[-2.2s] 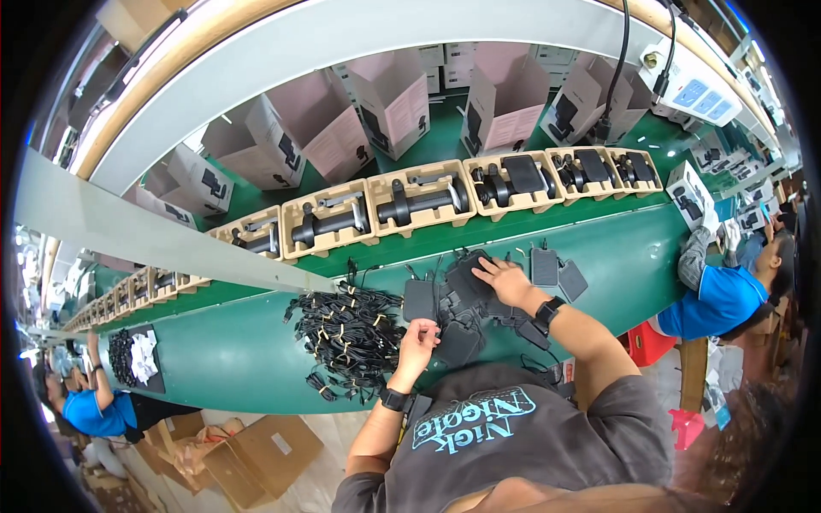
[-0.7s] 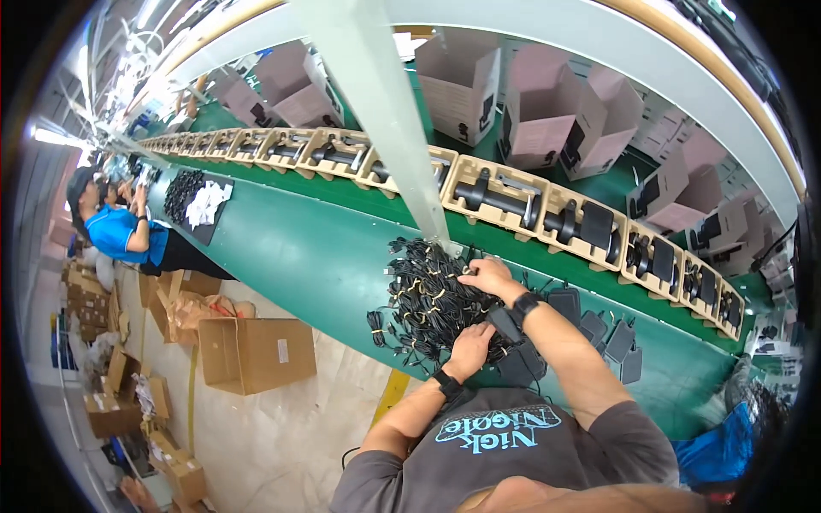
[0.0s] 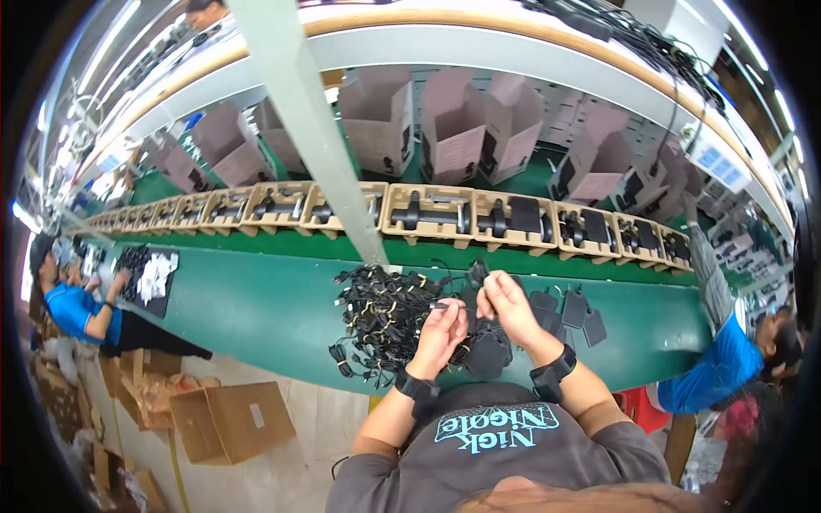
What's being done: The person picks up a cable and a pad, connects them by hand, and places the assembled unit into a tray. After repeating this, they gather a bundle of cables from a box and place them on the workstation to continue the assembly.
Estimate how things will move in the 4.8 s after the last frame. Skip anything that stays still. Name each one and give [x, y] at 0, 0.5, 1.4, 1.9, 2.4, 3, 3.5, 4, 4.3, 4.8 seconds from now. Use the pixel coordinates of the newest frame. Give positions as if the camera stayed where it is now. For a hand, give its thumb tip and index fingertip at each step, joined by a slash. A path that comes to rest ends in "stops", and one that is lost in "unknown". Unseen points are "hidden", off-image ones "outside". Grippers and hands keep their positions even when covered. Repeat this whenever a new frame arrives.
black square pad: [521, 301] [521, 301] [521, 301] [521, 301] [521, 301] [465, 300] [446, 205] stops
coiled black cable: [477, 274] [487, 236] [490, 201] [498, 206] [486, 212] [486, 212] [486, 212] [486, 212] hidden hidden
coiled black cable: hidden hidden hidden hidden hidden hidden hidden hidden [394, 294] [412, 287]
left hand: [453, 303]/[464, 305] [460, 295]/[459, 285] [335, 359]/[326, 352] [318, 363]/[309, 354] [397, 316]/[400, 305] [423, 325]/[431, 318] [397, 326]/[403, 320] [388, 327]/[392, 321] [380, 330]/[385, 328] [408, 312]/[420, 313]
right hand: [487, 285]/[482, 286] [493, 252]/[497, 246] [490, 207]/[502, 207] [488, 214]/[490, 216] [493, 275]/[489, 260] [468, 308]/[484, 296] [454, 208]/[459, 201] [416, 270]/[418, 264] [403, 305]/[405, 300] [416, 295]/[417, 297]

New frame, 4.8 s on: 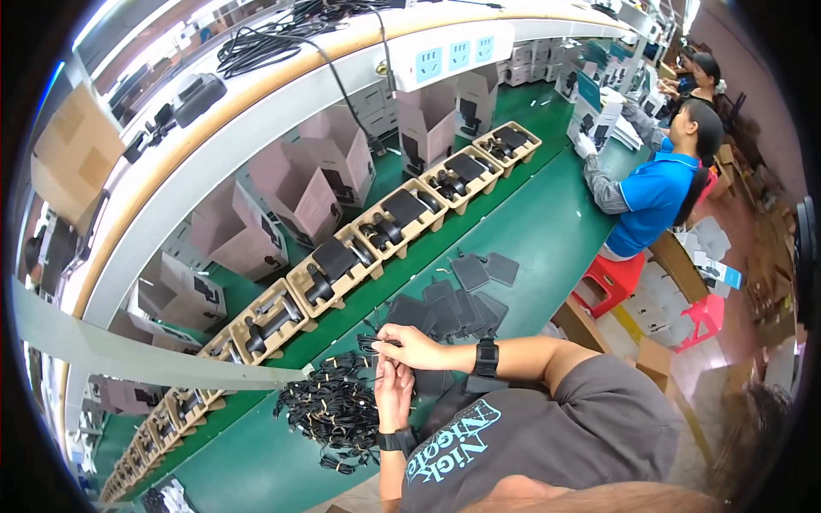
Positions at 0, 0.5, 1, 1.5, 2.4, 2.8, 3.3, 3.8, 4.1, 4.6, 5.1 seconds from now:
coiled black cable: [369, 344] [373, 369] [324, 283] [321, 277] [324, 271] [312, 285] stops
red plastic stool: hidden hidden hidden hidden hidden hidden [540, 487] [540, 487] [533, 483] [504, 467] [491, 431]
left hand: [386, 364]/[395, 356] [389, 365]/[382, 355] [360, 377]/[349, 365] [361, 386]/[355, 377] [367, 394]/[360, 386] [372, 400]/[369, 391] [435, 396]/[440, 384] [429, 403]/[431, 387] [426, 404]/[429, 386] [434, 407]/[446, 395] [430, 415]/[447, 407]
right hand: [378, 346]/[381, 346] [388, 371]/[363, 357] [329, 284]/[327, 279] [318, 271]/[323, 266] [321, 281]/[321, 275] [341, 295]/[340, 286] [502, 445]/[502, 446] [473, 491]/[473, 492] [499, 502]/[495, 496] [449, 480]/[453, 482] [458, 461]/[458, 462]

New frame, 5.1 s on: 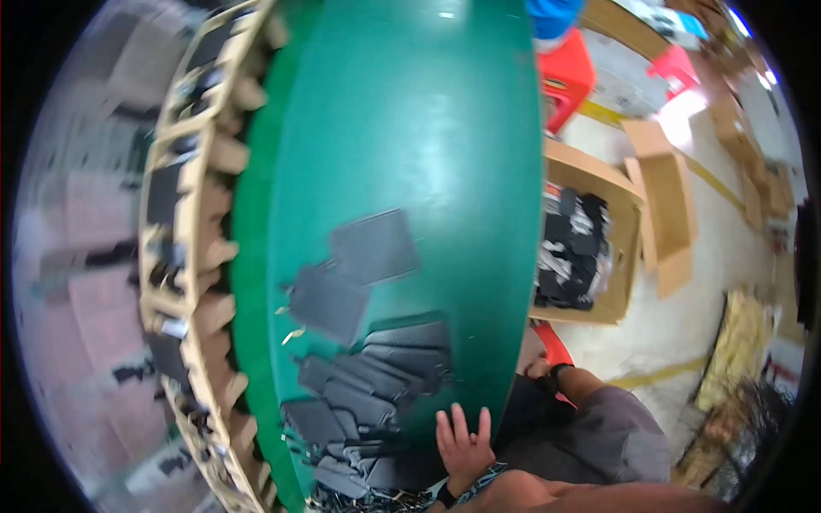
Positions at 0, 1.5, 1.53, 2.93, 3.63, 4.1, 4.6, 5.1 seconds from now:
black square pad: [375, 248] [375, 248] [375, 248] hidden [217, 474] [212, 449] [220, 480] [220, 480]
coiled black cable: hidden hidden hidden hidden [404, 506] [404, 506] [407, 510] outside
left hand: [473, 434]/[487, 408] [382, 494]/[380, 489] [376, 497]/[374, 493] outside outside outside outside outside
right hand: [529, 375]/[529, 374] [547, 349]/[541, 335] [558, 366]/[549, 350] unknown

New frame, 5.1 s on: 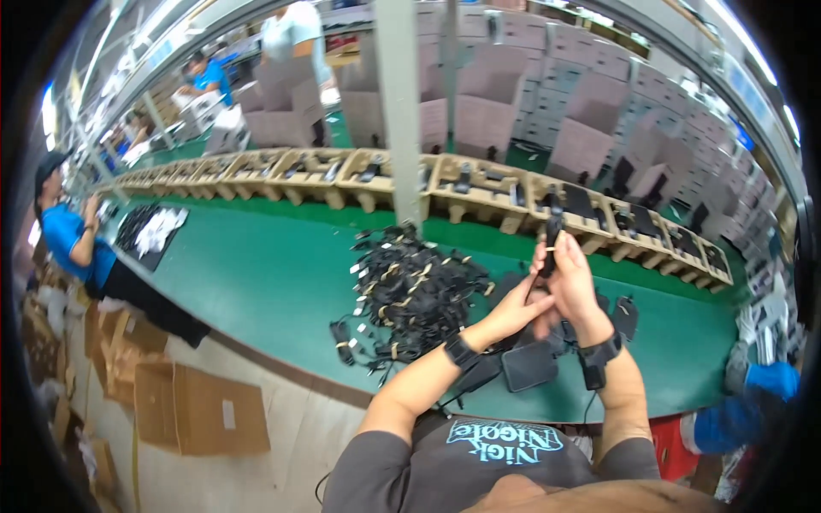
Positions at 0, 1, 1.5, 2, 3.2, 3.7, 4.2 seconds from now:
black square pad: [615, 327] [615, 327] [615, 327] hidden [588, 315] [580, 307] [541, 290]
coiled black cable: [550, 244] [549, 195] [541, 194] stops
left hand: [548, 301]/[545, 283] [503, 285]/[503, 277] [497, 288]/[497, 280] [485, 286]/[485, 276] [467, 307]/[476, 284] [463, 304]/[471, 282] [470, 293]/[471, 257]
right hand: [563, 237]/[548, 240] [550, 195]/[557, 196] [532, 191]/[542, 190] [537, 203]/[541, 198] [584, 312]/[614, 312] [572, 320]/[591, 303] [552, 286]/[543, 268]

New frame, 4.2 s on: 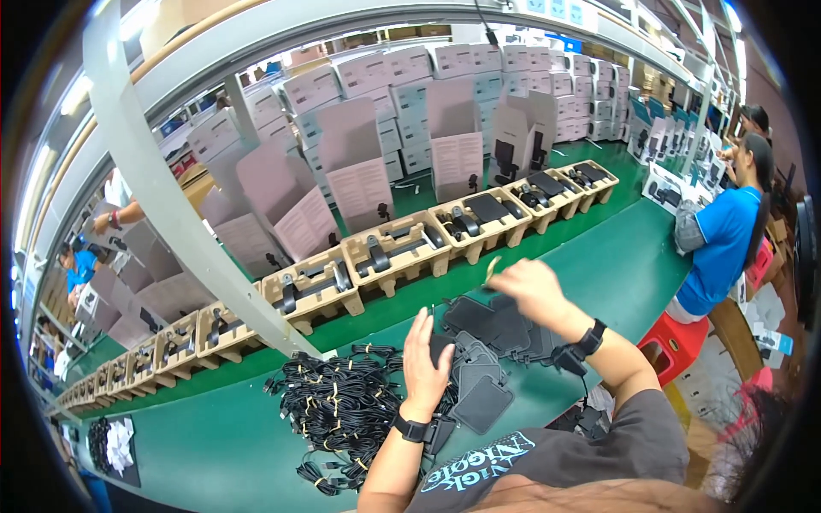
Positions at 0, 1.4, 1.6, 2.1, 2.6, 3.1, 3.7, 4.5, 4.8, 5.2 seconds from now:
black square pad: [504, 301] [396, 236] stops
coiled black cable: hidden hidden [357, 360] [346, 335] [368, 338] [375, 313] [366, 336] [360, 229] [365, 245] [369, 246]
left hand: [449, 348]/[431, 319] [386, 359]/[383, 349] [436, 374]/[441, 370] [416, 365]/[418, 356] [383, 349]/[392, 340] [384, 355]/[382, 342] [389, 365]/[402, 373] [362, 362]/[364, 353] stops
right hand: [514, 293]/[498, 285] [408, 243]/[407, 231] [366, 328]/[367, 320] [355, 336]/[357, 332] [382, 335]/[383, 329] [382, 313]/[388, 308] [378, 335]/[376, 330] [375, 235]/[369, 219] [375, 229]/[368, 216] [376, 238]/[376, 233]

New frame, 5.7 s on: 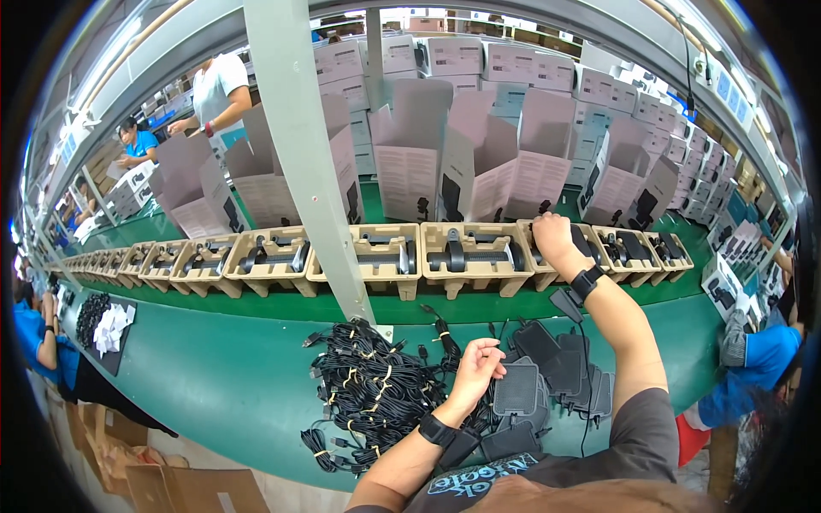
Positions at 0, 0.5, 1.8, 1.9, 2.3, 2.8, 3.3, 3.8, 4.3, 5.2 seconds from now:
black square pad: [535, 342] [535, 342] [512, 351] [512, 349] [510, 250] [489, 235] [474, 250] stops
coiled black cable: [445, 337] [445, 337] [445, 337] [445, 337] [445, 337] [445, 337] [415, 341] [463, 273] [461, 305] [477, 287]
left hand: [500, 351]/[499, 342] [493, 354]/[493, 346] [474, 370]/[476, 357] [475, 376]/[481, 362] [465, 372]/[470, 360] [461, 376]/[464, 363] [451, 379]/[459, 367] [452, 338]/[447, 321] [431, 324]/[434, 325] [423, 338]/[417, 328]
right hand: [544, 228]/[545, 227] [533, 229]/[538, 220] [523, 379]/[503, 333] [523, 378]/[504, 338] [531, 233]/[534, 230] [502, 215]/[511, 214] [389, 330]/[417, 326] [427, 288]/[425, 282] [453, 342]/[453, 330] [460, 316]/[447, 295]

